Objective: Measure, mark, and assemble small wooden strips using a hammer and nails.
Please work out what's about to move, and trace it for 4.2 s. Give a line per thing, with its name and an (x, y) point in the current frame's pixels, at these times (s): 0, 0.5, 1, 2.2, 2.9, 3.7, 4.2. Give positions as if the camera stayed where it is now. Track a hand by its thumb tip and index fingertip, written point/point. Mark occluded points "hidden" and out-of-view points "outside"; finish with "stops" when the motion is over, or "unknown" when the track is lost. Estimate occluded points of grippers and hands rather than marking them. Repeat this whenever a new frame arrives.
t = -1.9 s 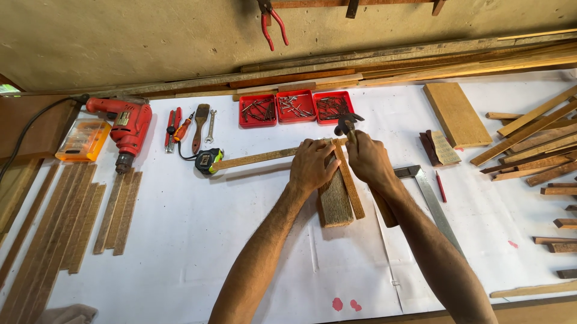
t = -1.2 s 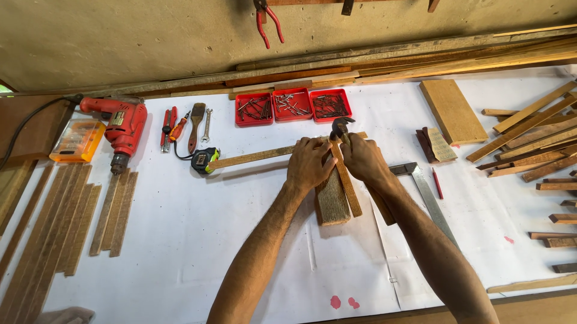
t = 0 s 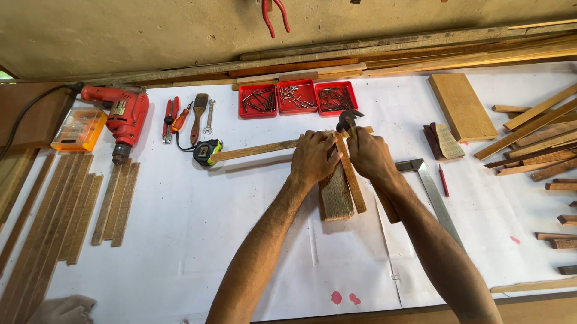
claw hammer with wooden handle: (368, 160) (365, 162) (366, 168) (365, 163) (373, 164) (398, 172) (400, 179)
left hand: (341, 155)/(334, 138) (340, 156)/(334, 137) (342, 158)/(337, 142) (341, 157)/(338, 138) (343, 157)/(335, 140) (339, 151)/(336, 141) (329, 136)/(326, 132)
right hand: (351, 137)/(353, 141) (347, 141)/(350, 139) (347, 145)/(351, 145) (347, 136)/(349, 140) (355, 140)/(355, 145) (381, 162)/(393, 151) (380, 161)/(387, 149)

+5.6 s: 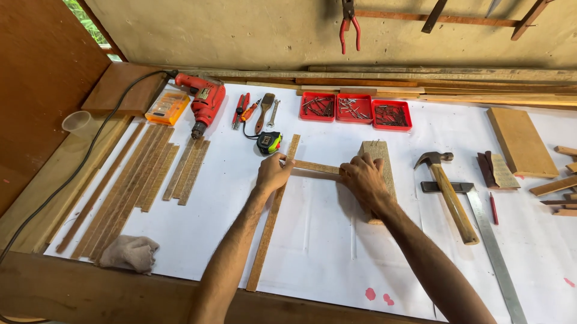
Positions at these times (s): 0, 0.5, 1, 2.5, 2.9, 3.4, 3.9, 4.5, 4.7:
T-shaped assembly of wooden strips: (278, 200) (277, 203) (281, 194) (274, 169) stops
thick wooden block: (379, 180) (377, 182) (402, 176) hidden hidden hidden hidden hidden hidden
left hand: (294, 161)/(286, 160) (302, 172)/(291, 150) (337, 177)/(336, 171) (97, 183)/(88, 178) (102, 187)/(91, 181) (107, 188)/(102, 187) (111, 187)/(103, 185) (106, 183)/(107, 180) (103, 180)/(104, 177)
right hand: (341, 179)/(342, 172) (356, 176)/(363, 154) (388, 172)/(402, 152) (146, 169)/(136, 168) (117, 176)/(105, 167) (122, 170)/(117, 166) (144, 170)/(132, 161) stops

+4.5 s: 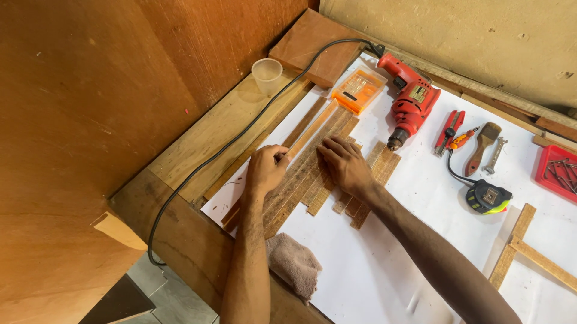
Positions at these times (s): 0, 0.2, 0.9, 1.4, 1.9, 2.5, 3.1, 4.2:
long thin wooden strip: (283, 161) (284, 157) (364, 200) (543, 242) outside outside outside outside
left hand: (288, 159)/(287, 153) (289, 157)/(288, 150) (365, 213)/(362, 198) (519, 232)/(487, 180) outside outside outside outside
right hand: (324, 162)/(321, 144) (324, 161)/(320, 144) (398, 214)/(400, 200) outside outside outside outside outside

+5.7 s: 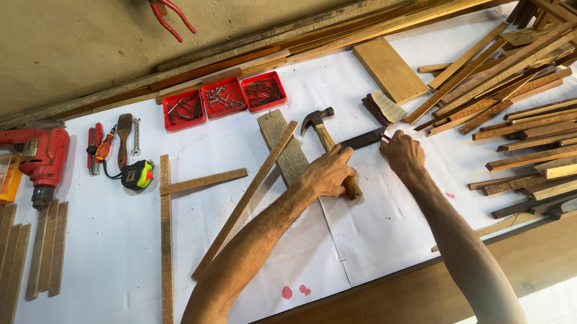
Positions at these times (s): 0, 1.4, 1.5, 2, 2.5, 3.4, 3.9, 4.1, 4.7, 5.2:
long thin wooden strip: (247, 198) (247, 198) (247, 198) (247, 198) (247, 198) (258, 195) (229, 197) (235, 202) (220, 211) (220, 211)
black and neon green tape measure: (137, 176) (137, 176) (137, 176) (143, 167) (150, 158) (252, 172) (253, 160) (242, 163) (251, 179) (263, 183)
red pencil: (386, 138) (188, 158) (162, 161) (133, 162) (154, 145) (304, 144) (314, 153) (317, 153) (268, 170) (278, 169)
metal try square with dark handle: (368, 144) (429, 175) stops
left hand: (340, 188)/(350, 176) (171, 176)/(165, 163) (145, 177)/(138, 162) (139, 179)/(117, 155) (137, 167)/(131, 151) (256, 179)/(250, 174) (259, 174)/(253, 158) (245, 171)/(241, 155) (237, 180)/(247, 170) (253, 178)/(264, 177)
right hand: (384, 144)/(397, 145) (197, 158)/(202, 155) (175, 160)/(180, 160) (142, 166)/(139, 155) (154, 153)/(156, 137) (294, 147)/(301, 144) (306, 159)/(313, 160) (307, 157)/(315, 157) (263, 176)/(268, 176) (268, 175)/(276, 183)

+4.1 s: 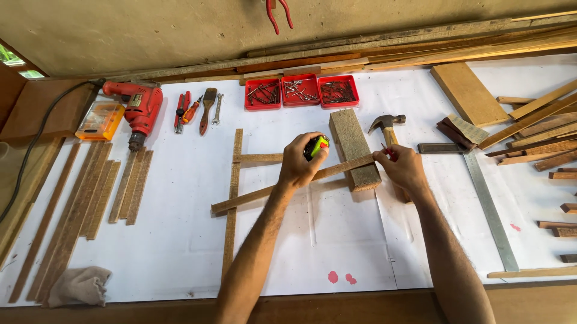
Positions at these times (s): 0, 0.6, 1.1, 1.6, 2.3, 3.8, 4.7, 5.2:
long thin wooden strip: (297, 183) (291, 183) (291, 183) (291, 183) (291, 183) (279, 167) (281, 175) (283, 175)
black and neon green tape measure: (316, 148) (322, 165) (330, 171) (327, 172) (335, 178) (300, 168) (294, 181) (294, 179)
red pencil: (388, 152) (350, 151) (357, 154) (374, 142) (384, 146) hidden hidden hidden
left hand: (327, 150)/(323, 137) (322, 154)/(328, 150) (333, 157)/(339, 161) (337, 156)/(340, 168) (345, 165)/(341, 179) (317, 165)/(301, 167) (307, 169)/(300, 171) (310, 166)/(303, 171)
right hand: (375, 155)/(381, 157) (340, 158)/(341, 161) (343, 159)/(346, 170) (369, 144)/(371, 158) (381, 150)/(382, 164) (360, 156)/(368, 167) (360, 152)/(366, 164) (359, 152)/(371, 166)

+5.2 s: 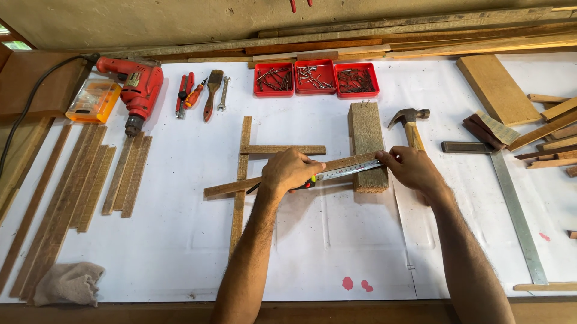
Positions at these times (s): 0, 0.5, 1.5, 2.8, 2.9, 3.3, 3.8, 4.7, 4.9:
thick wooden block: (368, 146) (368, 146) (368, 146) (368, 146) (368, 146) (356, 150) (350, 149) stops
long thin wooden strip: (294, 176) (296, 174) (285, 177) (287, 175) (284, 175) (278, 175) (272, 178) stops
black and neon green tape measure: (307, 182) (308, 182) (307, 182) (309, 181) (312, 182) (312, 181) (289, 159) (164, 178) (156, 177)
red pencil: hidden (396, 135) (348, 143) (362, 134) (365, 133) (361, 152) (332, 139) (175, 154) (187, 150)
left hand: (325, 167)/(316, 171) (325, 165)/(312, 175) (324, 166)/(310, 177) (327, 165)/(315, 171) (328, 165)/(318, 161) (329, 166)/(315, 153) (307, 158)/(290, 141) (181, 180)/(166, 161) (187, 177)/(172, 156)
right hand: (378, 153)/(389, 169) (397, 137)/(396, 137) (340, 153)/(342, 156) (353, 139)/(352, 145) (357, 138)/(354, 141) (346, 153)/(342, 144) (326, 150)/(321, 144) (176, 178)/(170, 166) (190, 175)/(183, 163)

